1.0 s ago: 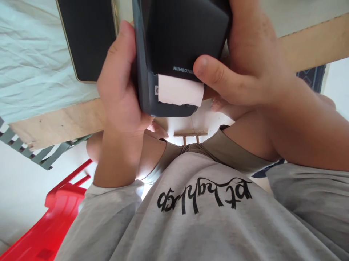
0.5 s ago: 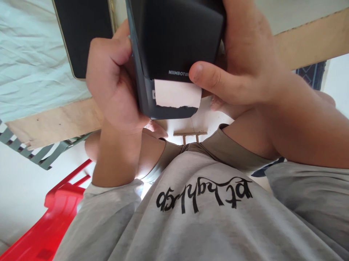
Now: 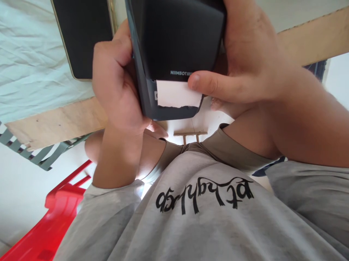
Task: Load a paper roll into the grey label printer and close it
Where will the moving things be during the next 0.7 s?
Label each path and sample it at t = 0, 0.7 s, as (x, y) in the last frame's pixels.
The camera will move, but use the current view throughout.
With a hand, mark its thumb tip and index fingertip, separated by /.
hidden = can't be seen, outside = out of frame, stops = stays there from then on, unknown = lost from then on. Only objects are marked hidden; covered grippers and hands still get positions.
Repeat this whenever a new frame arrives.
right hand: (206, 61)/(208, 63) (205, 80)/(203, 47)

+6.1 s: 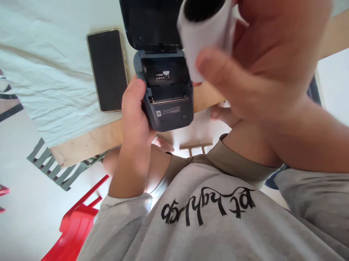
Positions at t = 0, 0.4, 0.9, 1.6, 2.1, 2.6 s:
grey label printer: (165, 86) (164, 94) (159, 84) (169, 89) stops
white paper roll with wide black core: hidden (169, 75) (162, 93) (179, 110) (176, 115) (173, 111)
left hand: (129, 72)/(155, 80) (132, 75)/(153, 86) (154, 91)/(148, 53) (164, 121)/(139, 56) (159, 125)/(142, 56) (156, 111)/(146, 57)

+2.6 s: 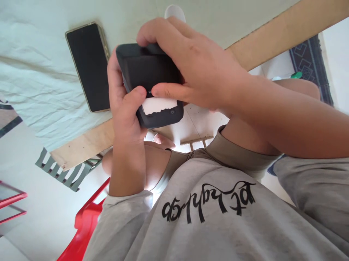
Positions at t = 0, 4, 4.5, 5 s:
grey label printer: (151, 83) (144, 87) (146, 84) (143, 84)
white paper roll with wide black core: (159, 106) (213, 9) outside outside
left hand: (139, 107)/(124, 50) (121, 92)/(112, 51) (124, 89)/(120, 49) (119, 87)/(112, 50)
right hand: (159, 90)/(140, 53) (217, 8)/outside outside (196, 44)/(171, 18)

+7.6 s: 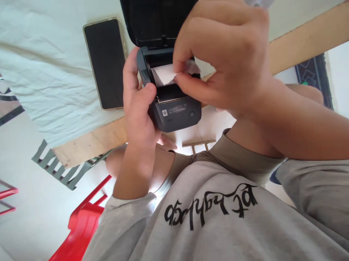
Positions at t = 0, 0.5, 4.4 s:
grey label printer: (170, 88) (175, 85) (164, 73)
white paper roll with narrow core: (172, 74) (180, 90) (175, 111)
left hand: (151, 87)/(144, 48) (168, 120)/(146, 43) (143, 80)/(147, 86)
right hand: (189, 68)/(178, 65) (280, 6)/(212, 63) (191, 100)/(168, 38)

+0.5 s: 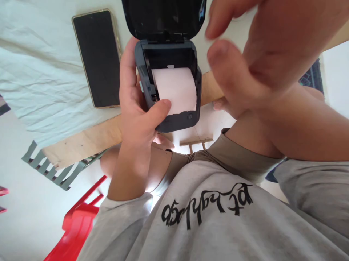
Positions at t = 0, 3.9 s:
grey label printer: (169, 83) (158, 70)
white paper roll with narrow core: (174, 88) (167, 110)
left hand: (162, 120)/(138, 38) (135, 78)/(139, 84)

